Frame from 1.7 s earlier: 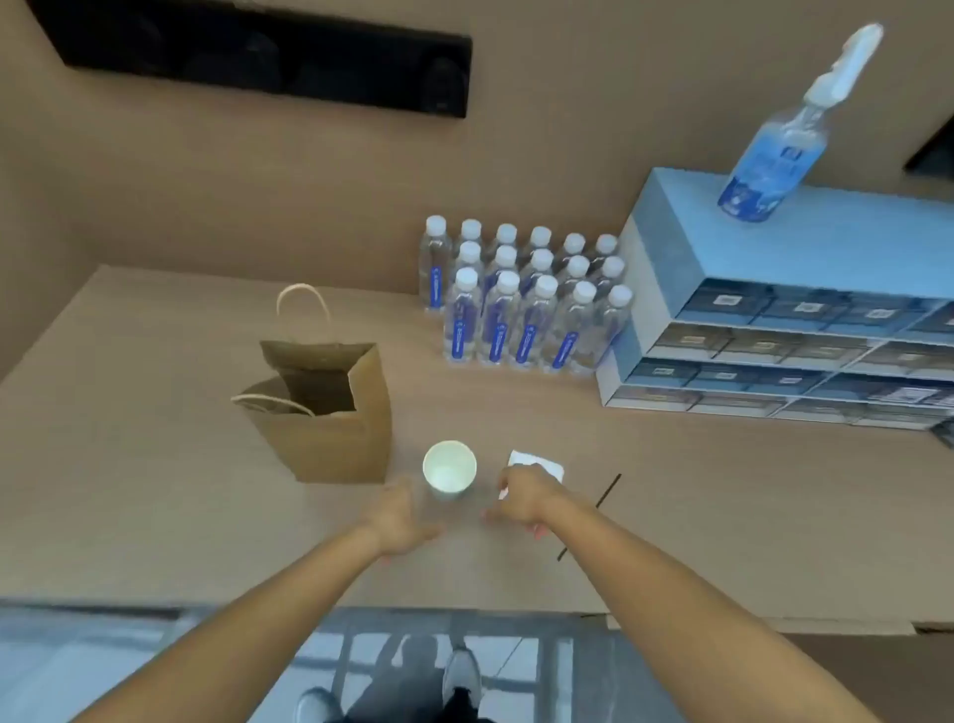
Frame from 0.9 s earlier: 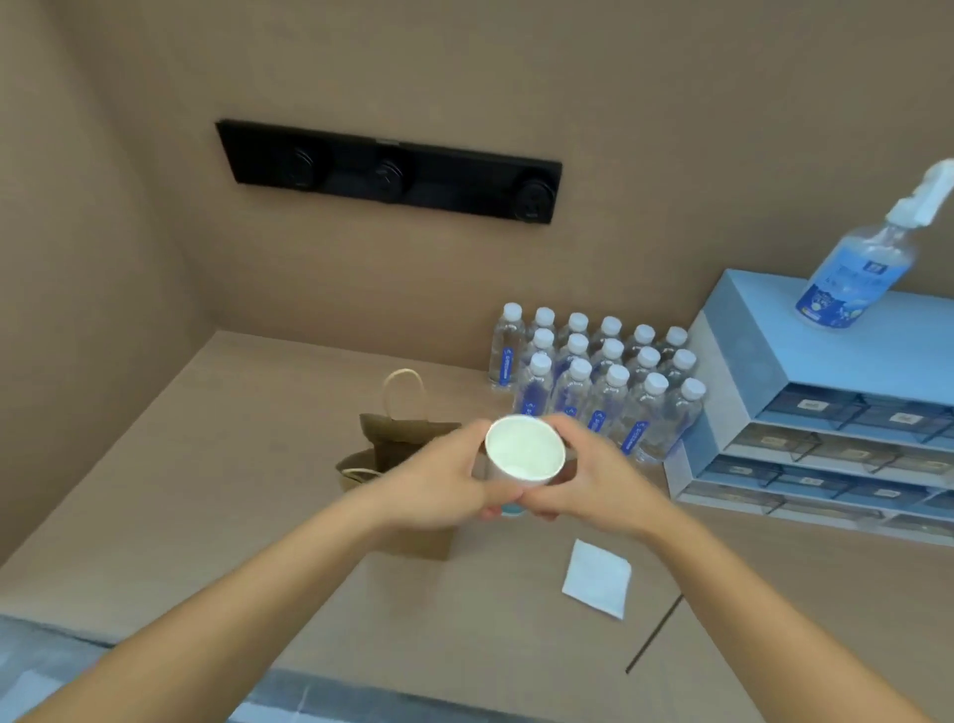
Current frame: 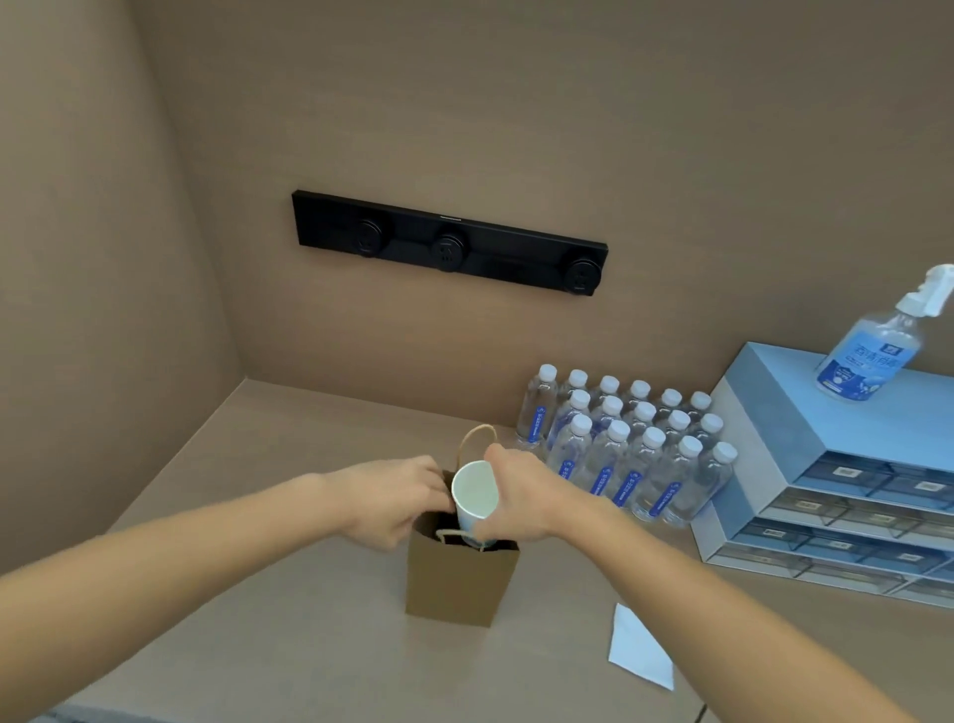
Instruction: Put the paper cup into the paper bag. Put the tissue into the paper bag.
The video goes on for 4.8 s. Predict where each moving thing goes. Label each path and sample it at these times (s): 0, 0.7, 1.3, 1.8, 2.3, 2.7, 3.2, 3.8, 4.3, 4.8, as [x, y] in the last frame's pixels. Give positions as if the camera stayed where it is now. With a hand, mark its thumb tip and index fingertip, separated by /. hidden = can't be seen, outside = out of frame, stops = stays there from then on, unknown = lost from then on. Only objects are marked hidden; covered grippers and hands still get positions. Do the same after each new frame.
paper cup: [475, 496] [438, 536] hidden hidden [456, 560] stops
white tissue: [639, 648] [639, 648] [639, 648] [639, 648] [639, 648] [639, 648] [628, 642] [584, 533] [449, 510] [452, 522]
brown paper bag: [459, 564] [457, 560] [458, 553] [459, 547] stops
left hand: [403, 513]/[443, 518] [411, 571]/[397, 536] unknown
right hand: [476, 530]/[493, 483] [443, 551]/[451, 523] [436, 561]/[439, 557] [431, 546]/[439, 544] [601, 531]/[585, 533] [634, 636]/[617, 591] [622, 654]/[634, 617] [586, 529]/[597, 525] [478, 505]/[459, 512] [465, 522]/[458, 528]

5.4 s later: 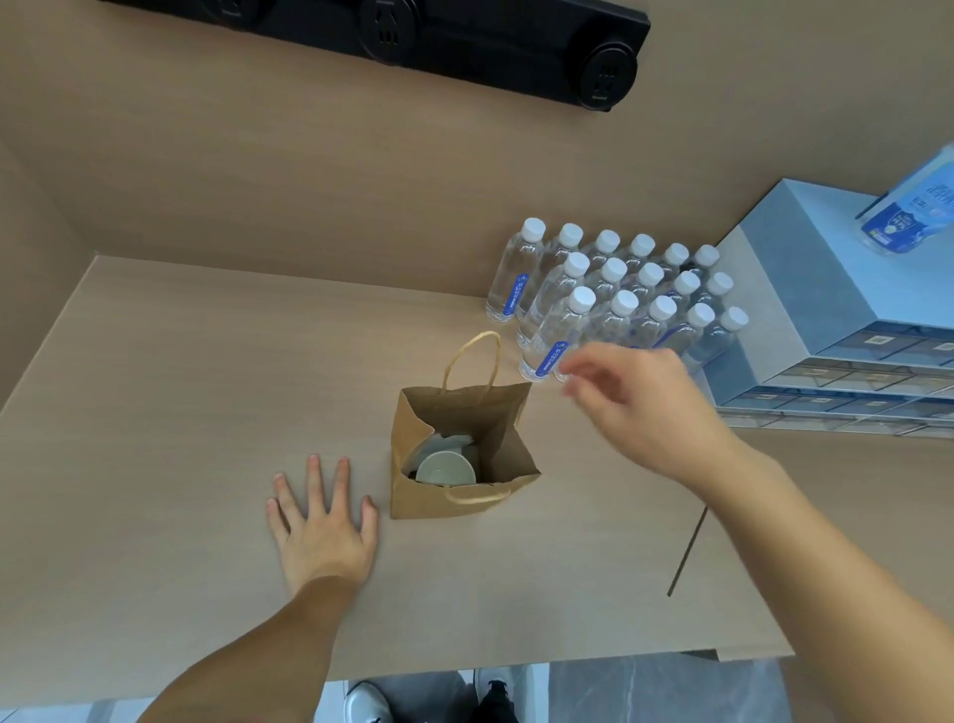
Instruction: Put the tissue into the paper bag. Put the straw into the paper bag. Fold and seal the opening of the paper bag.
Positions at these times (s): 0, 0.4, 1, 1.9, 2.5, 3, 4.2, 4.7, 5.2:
thin dark straw: [689, 549] [689, 549] [662, 488] [627, 488] [675, 329] [495, 365] hidden hidden hidden
brown paper bag: [458, 455] [458, 455] [458, 455] [458, 455] [458, 455] [458, 455] [444, 472] [451, 475] [445, 469]
left hand: [364, 499]/[336, 462] [362, 497]/[338, 463] [366, 501]/[340, 472] [370, 500]/[342, 488] [365, 499]/[340, 463] [366, 494]/[338, 458] [385, 481]/[419, 451] [376, 451]/[414, 444] [373, 450]/[417, 434]
right hand: [578, 378]/[561, 372] [651, 537]/[665, 528] [661, 549]/[650, 544] [621, 548]/[632, 549] [579, 435]/[592, 438] [490, 401]/[498, 392] [479, 470]/[469, 434] [515, 446]/[488, 441] [467, 458]/[461, 410]

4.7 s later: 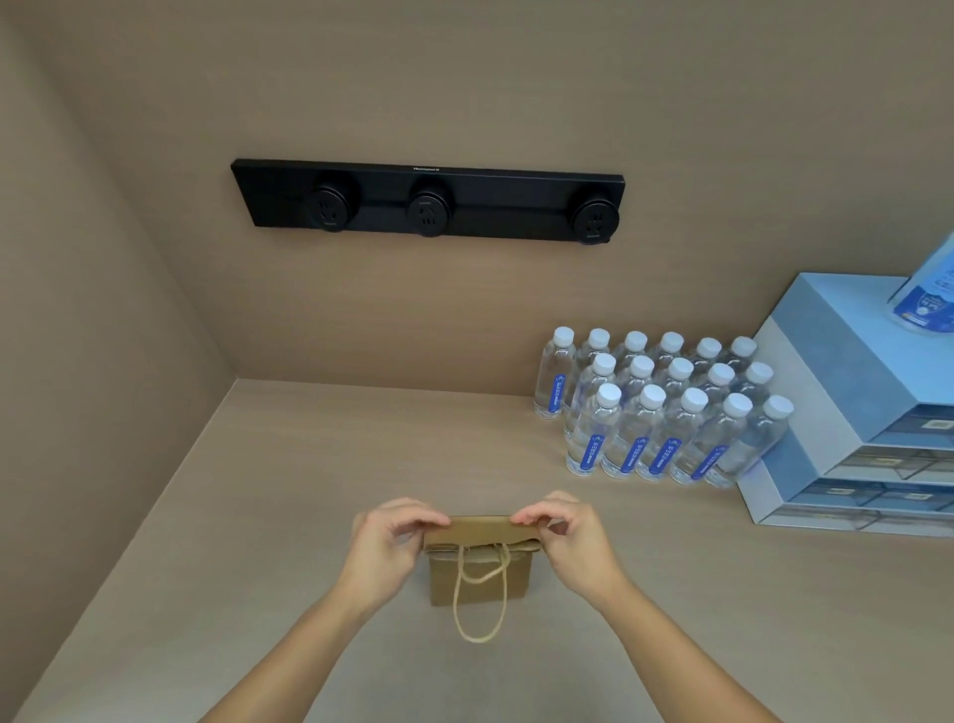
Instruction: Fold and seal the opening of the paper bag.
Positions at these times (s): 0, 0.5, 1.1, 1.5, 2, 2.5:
left hand: [415, 533]/[445, 527] [412, 532]/[452, 519] [451, 517]/[454, 512] [437, 517]/[437, 516] [459, 528]/[455, 505] [445, 532]/[451, 512]
right hand: [543, 535]/[513, 527] [496, 544]/[492, 498] [496, 528]/[499, 528] [521, 524]/[507, 518] [512, 538]/[504, 524] [521, 538]/[509, 517]

